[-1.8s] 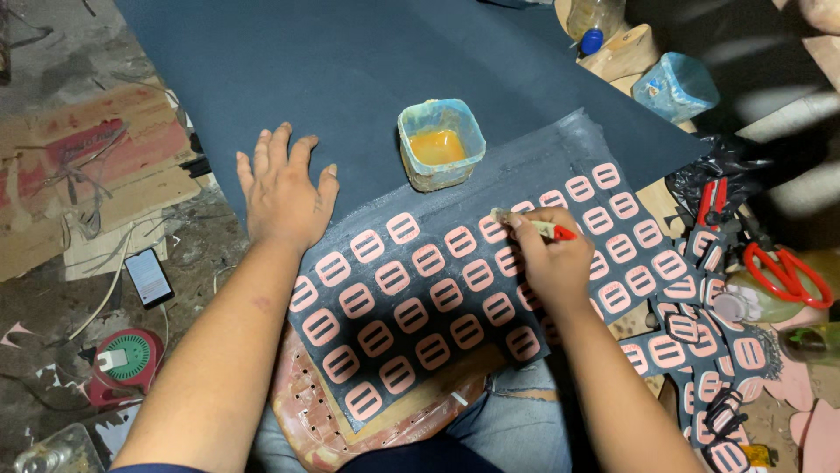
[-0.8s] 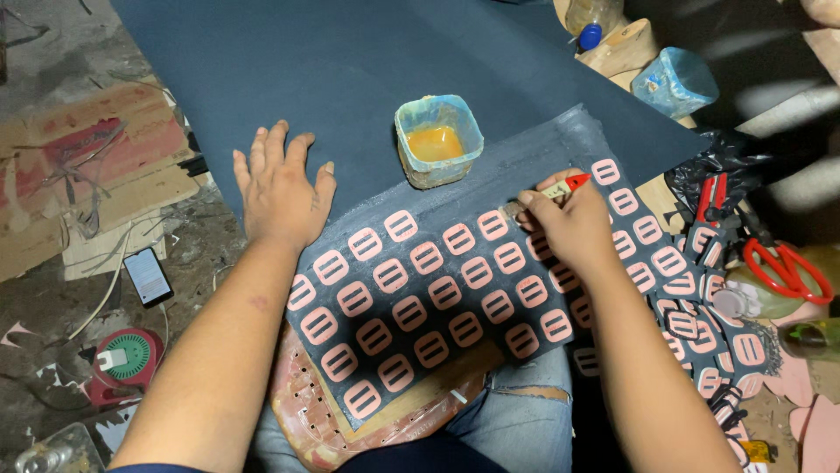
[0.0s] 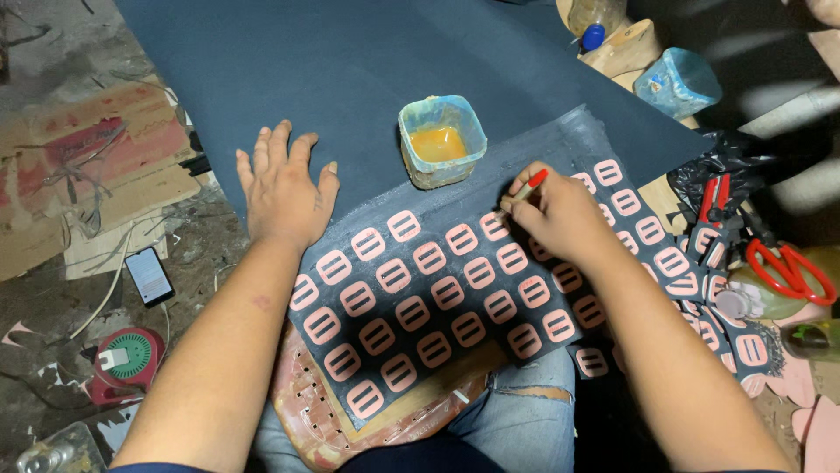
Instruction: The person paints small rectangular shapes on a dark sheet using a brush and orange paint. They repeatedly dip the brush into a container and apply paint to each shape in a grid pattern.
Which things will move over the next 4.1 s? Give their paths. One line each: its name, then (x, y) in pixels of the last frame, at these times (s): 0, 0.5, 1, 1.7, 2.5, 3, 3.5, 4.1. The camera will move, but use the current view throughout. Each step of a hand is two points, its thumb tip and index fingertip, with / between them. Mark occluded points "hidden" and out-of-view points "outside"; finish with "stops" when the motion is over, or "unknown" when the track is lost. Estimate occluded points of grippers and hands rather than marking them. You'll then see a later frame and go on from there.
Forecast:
small paintbrush with red-tipped handle: (524, 192) (533, 205) (533, 227) (516, 226) (511, 210) (488, 126) (533, 122) (568, 199)
right hand: (507, 203)/(513, 192) (520, 203)/(520, 204) (515, 225)/(525, 226) (499, 225)/(504, 224) (492, 219)/(496, 213) (474, 136)/(481, 126) (534, 111)/(529, 118) (548, 206)/(550, 203)

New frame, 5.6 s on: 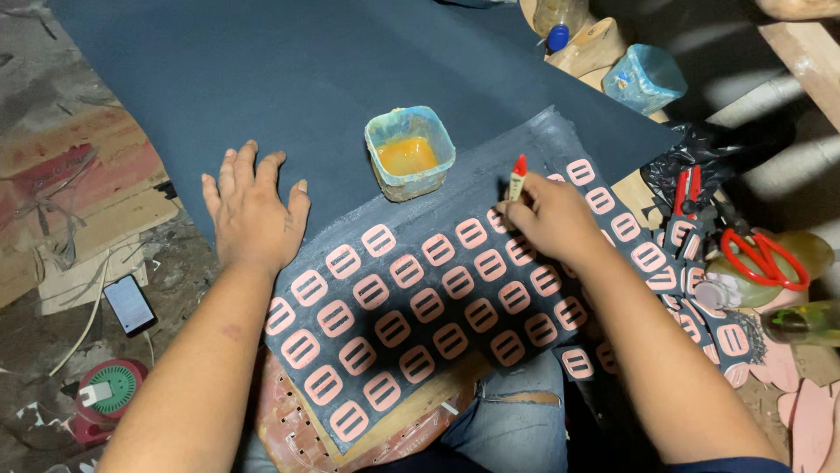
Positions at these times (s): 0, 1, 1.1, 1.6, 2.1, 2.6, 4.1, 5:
small paintbrush with red-tipped handle: (516, 187) (514, 162) (517, 171) (545, 183) (546, 198) (549, 185) (486, 120) (567, 206)
right hand: (504, 205)/(516, 201) (503, 187)/(512, 179) (498, 190)/(506, 188) (530, 194)/(526, 187) (521, 206)/(519, 197) (530, 197)/(530, 201) (465, 137)/(470, 128) (545, 200)/(550, 213)

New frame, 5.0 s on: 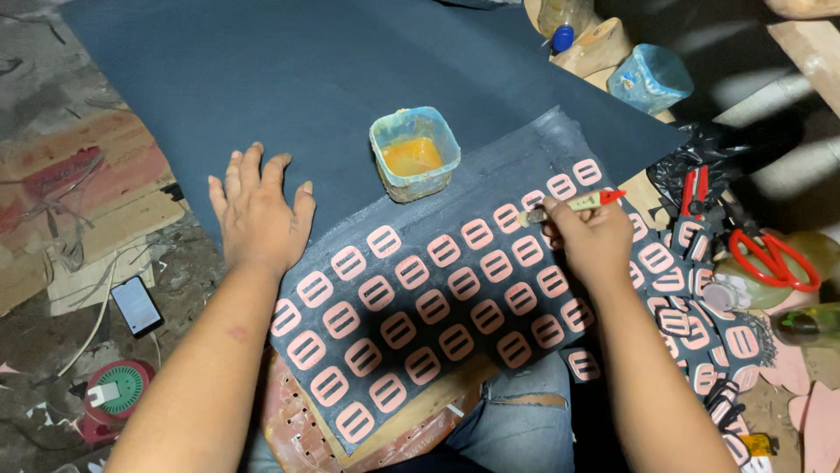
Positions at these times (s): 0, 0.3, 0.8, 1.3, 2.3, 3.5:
small paintbrush with red-tipped handle: (572, 206) (557, 239) (544, 170) (533, 223) (578, 194) (561, 212)
right hand: (550, 201)/(555, 213) (536, 227)/(548, 245) (521, 183)/(529, 182) (525, 239)/(520, 229) (551, 203)/(551, 203) (534, 203)/(549, 208)

